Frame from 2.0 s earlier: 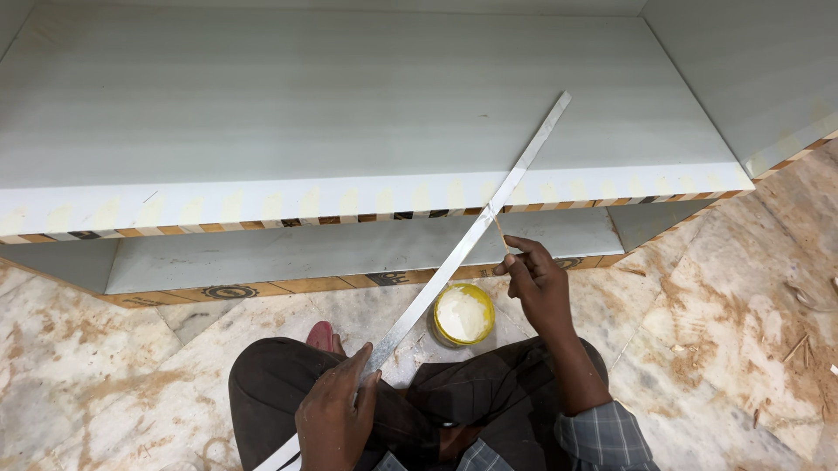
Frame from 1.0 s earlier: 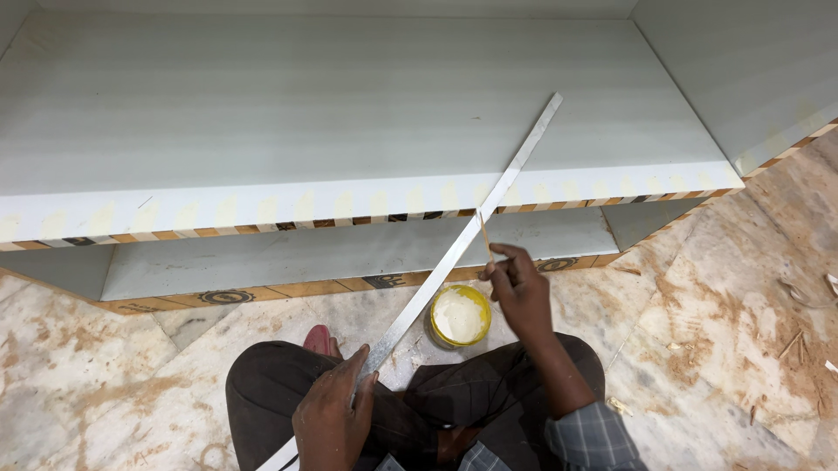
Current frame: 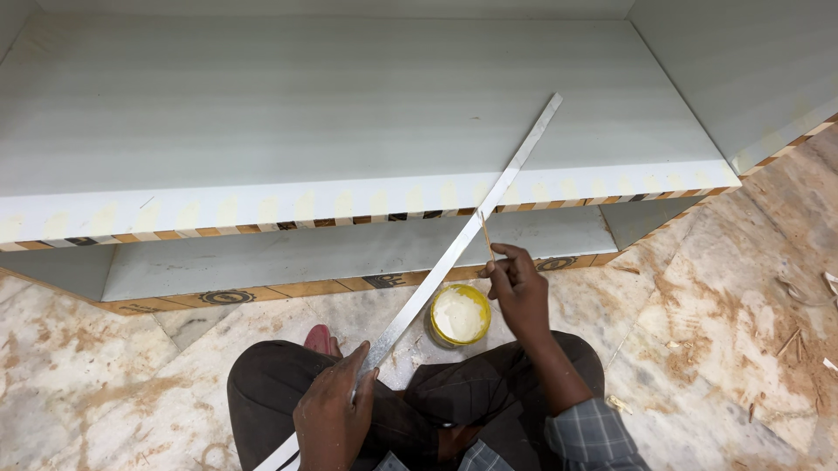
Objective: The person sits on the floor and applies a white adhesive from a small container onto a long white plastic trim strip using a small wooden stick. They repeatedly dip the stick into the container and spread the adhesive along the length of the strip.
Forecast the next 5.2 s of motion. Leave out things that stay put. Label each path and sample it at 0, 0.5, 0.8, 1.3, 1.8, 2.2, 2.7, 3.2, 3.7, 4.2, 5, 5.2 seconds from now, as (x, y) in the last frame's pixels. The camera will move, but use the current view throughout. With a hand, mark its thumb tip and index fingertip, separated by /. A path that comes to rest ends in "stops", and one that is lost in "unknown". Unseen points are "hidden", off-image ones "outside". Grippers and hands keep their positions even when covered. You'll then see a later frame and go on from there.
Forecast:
small wooden applicator stick: (491, 253) (505, 249) (473, 277) (462, 310) (461, 291) (461, 298) (457, 295) (463, 285) (474, 297) (491, 304) (503, 309) (478, 312)
left hand: (373, 374)/(363, 347) (372, 373)/(364, 345) (370, 372)/(360, 347) (370, 370)/(360, 344) (369, 371)/(359, 345) (370, 370)/(359, 343) (371, 368)/(361, 341) (372, 368)/(361, 342) (373, 367)/(362, 341) (375, 360)/(364, 333) (439, 304)/(408, 263) (435, 318)/(399, 272)
right hand: (490, 269)/(492, 250) (504, 262)/(505, 245) (481, 284)/(478, 266) (467, 320)/(472, 297) (469, 301)/(467, 280) (460, 317)/(466, 299) (466, 307)/(468, 287) (466, 303)/(467, 284) (474, 316)/(476, 297) (499, 320)/(498, 303) (504, 314)/(505, 308) (488, 310)/(487, 308)

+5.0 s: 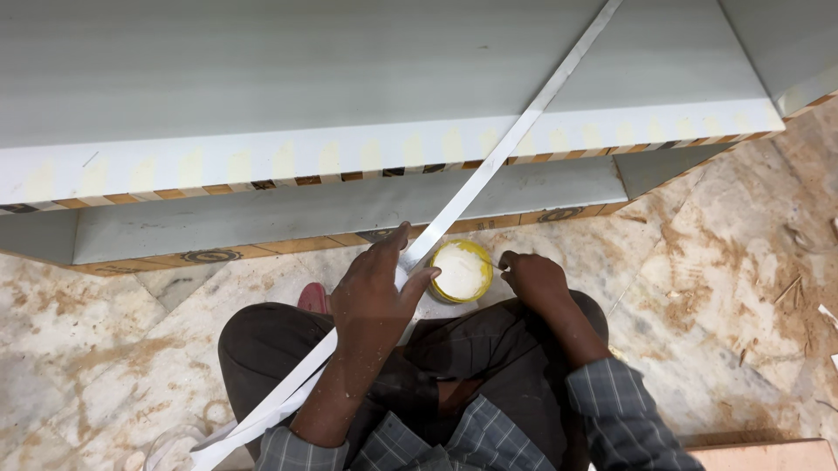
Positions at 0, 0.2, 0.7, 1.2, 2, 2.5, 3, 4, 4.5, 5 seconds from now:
long white plastic trim strip: (439, 228) (435, 229) (427, 232) (432, 228) (430, 234) (429, 237) (427, 239) (422, 242) (412, 252) (410, 252)
small wooden applicator stick: (501, 270) (475, 273) (494, 262) (518, 271) (515, 267) (518, 275) (524, 271) (469, 254) (463, 296) (462, 309)
left hand: (436, 273)/(401, 227) (432, 288)/(391, 237) (399, 297)/(376, 259) (401, 295)/(375, 258) (402, 294)/(376, 263) (402, 293)/(378, 265) (390, 292)/(377, 262) (392, 288)/(378, 262) stops
right hand: (503, 275)/(504, 268) (486, 271)/(485, 268) (462, 274)/(464, 273) (512, 275)/(514, 268) (516, 273)/(513, 271) (521, 269)/(509, 271) (525, 279)/(518, 272) (466, 236)/(460, 235) (451, 272)/(448, 276) (459, 285)/(442, 296)

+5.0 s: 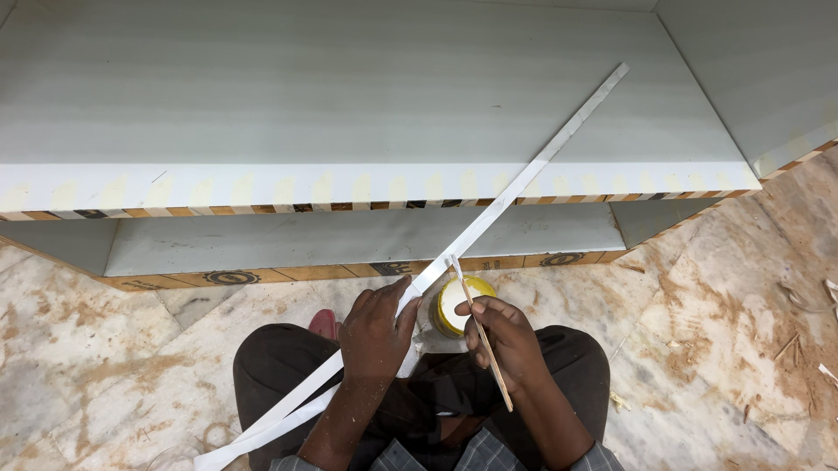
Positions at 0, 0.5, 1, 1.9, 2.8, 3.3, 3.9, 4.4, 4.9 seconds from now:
long white plastic trim strip: (433, 271) (434, 271) (437, 269) (438, 267) (433, 271) (430, 275) (426, 276) (432, 271) (457, 268)
small wooden applicator stick: (478, 327) (486, 324) (509, 239) (503, 241) (466, 280) (464, 272) (465, 271) (471, 271) (535, 269)
left hand: (418, 301)/(405, 278) (418, 299)/(405, 278) (418, 301)/(406, 279) (418, 300)/(405, 278) (419, 303)/(405, 278) (351, 348)/(345, 327) (172, 459)/(131, 434) (375, 340)/(369, 306) (376, 369)/(367, 330)
right hand: (476, 304)/(460, 314) (486, 302)/(470, 306) (501, 242)/(505, 244) (503, 245)/(498, 240) (463, 265)/(465, 268) (471, 251)/(467, 248) (473, 249)/(470, 248) (481, 249)/(471, 247) (535, 277)/(539, 263)

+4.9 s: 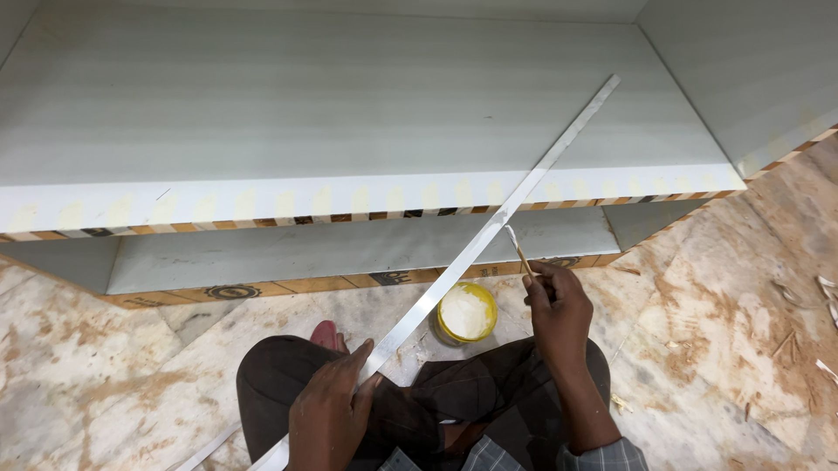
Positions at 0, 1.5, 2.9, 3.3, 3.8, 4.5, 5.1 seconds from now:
small wooden applicator stick: (529, 272) (517, 249) (510, 261) (524, 279) (493, 285) (481, 296) (506, 283)
left hand: (376, 379)/(366, 340) (381, 391)/(370, 355) (387, 384)/(375, 351) (387, 382)/(375, 352) (390, 380)/(377, 349) (394, 376)/(381, 346) (406, 366)/(393, 335)
right hand: (529, 280)/(533, 266) (523, 257)/(521, 241) (506, 275)/(509, 264) (521, 293)/(525, 282) (492, 294)/(497, 285) (488, 305)/(489, 292) (504, 297)/(509, 287)

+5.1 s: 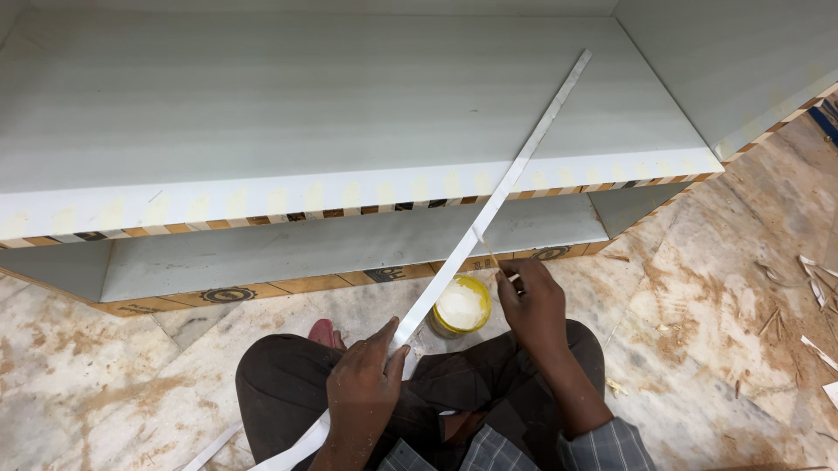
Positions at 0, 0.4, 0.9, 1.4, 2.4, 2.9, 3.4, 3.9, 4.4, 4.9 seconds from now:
long white plastic trim strip: (457, 259) (455, 258) (458, 254) (457, 251) (461, 243) (481, 228) (481, 232) (449, 250) stops
small wooden applicator stick: (499, 267) (480, 277) (490, 275) (476, 298) (475, 320) (508, 308) (515, 317) (460, 303) (478, 289) (487, 274)
left hand: (405, 350)/(391, 321) (409, 346)/(395, 316) (411, 340)/(396, 310) (414, 334)/(399, 304) (422, 321)/(407, 292) (454, 284)/(442, 258) (486, 258)/(455, 223) (378, 367)/(353, 330) (376, 358)/(363, 339) (379, 358)/(368, 337)
right hand: (498, 280)/(502, 271) (477, 289)/(483, 281) (489, 289)/(494, 278) (472, 306)/(477, 296) (473, 325)/(479, 316) (507, 316)/(510, 311) (494, 308)/(498, 304) (432, 305)/(440, 295) (450, 278)/(466, 279) (460, 257)/(478, 260)

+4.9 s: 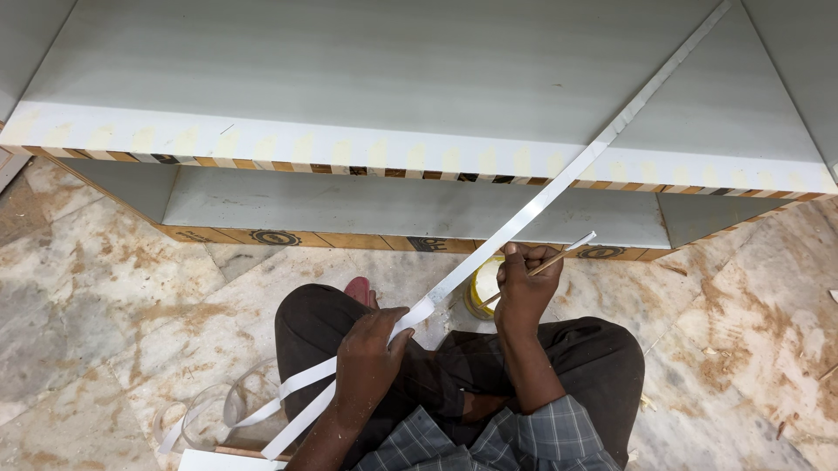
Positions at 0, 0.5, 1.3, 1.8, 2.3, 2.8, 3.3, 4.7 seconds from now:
small wooden applicator stick: (537, 268) (527, 269) (513, 277) (521, 268) (509, 282) (523, 268) stops
right hand: (510, 246)/(528, 252) (504, 246)/(522, 252) (488, 259)/(507, 259) (497, 243)/(514, 250) (485, 263)/(503, 260) (501, 242)/(516, 246) (501, 245)/(516, 243) (502, 241)/(516, 239)

